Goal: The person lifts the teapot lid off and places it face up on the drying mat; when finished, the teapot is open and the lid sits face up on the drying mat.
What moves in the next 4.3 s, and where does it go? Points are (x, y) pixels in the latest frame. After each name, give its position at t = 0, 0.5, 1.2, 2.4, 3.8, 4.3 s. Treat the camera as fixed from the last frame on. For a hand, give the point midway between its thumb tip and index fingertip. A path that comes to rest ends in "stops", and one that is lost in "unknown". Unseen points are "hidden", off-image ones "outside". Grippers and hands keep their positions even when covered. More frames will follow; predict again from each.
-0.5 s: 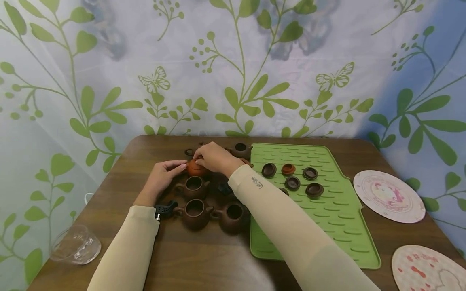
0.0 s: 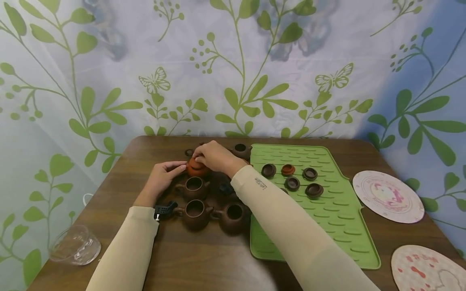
orange clay teapot lid: (196, 163) (200, 160) (216, 154) (268, 158) (264, 182) (262, 183)
right hand: (197, 159) (203, 155) (219, 149) (271, 150) (261, 184) (261, 186)

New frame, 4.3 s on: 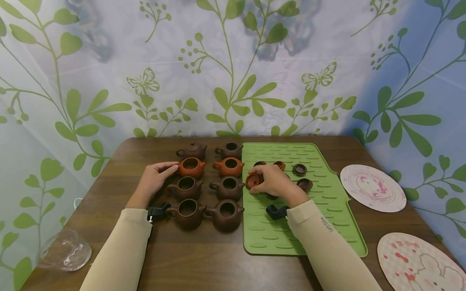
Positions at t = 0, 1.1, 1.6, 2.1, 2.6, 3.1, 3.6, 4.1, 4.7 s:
left hand: (181, 165) (181, 166) (181, 166) (180, 165) (181, 164) (176, 155) (181, 152) (180, 150) (185, 150)
right hand: (253, 184) (256, 182) (257, 181) (257, 180) (256, 179) (244, 167) (212, 152) (199, 146) (191, 143)

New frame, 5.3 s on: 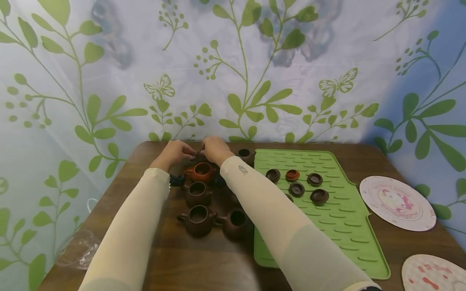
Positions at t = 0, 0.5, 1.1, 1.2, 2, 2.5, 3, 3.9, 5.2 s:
dark brown clay teapot lid: (202, 153) (204, 150) (209, 145) (211, 145) (239, 145) (279, 172) (293, 201) (292, 220) (290, 219)
right hand: (204, 151) (205, 146) (211, 139) (212, 139) (244, 138) (281, 170) (292, 202) (294, 221) (291, 222)

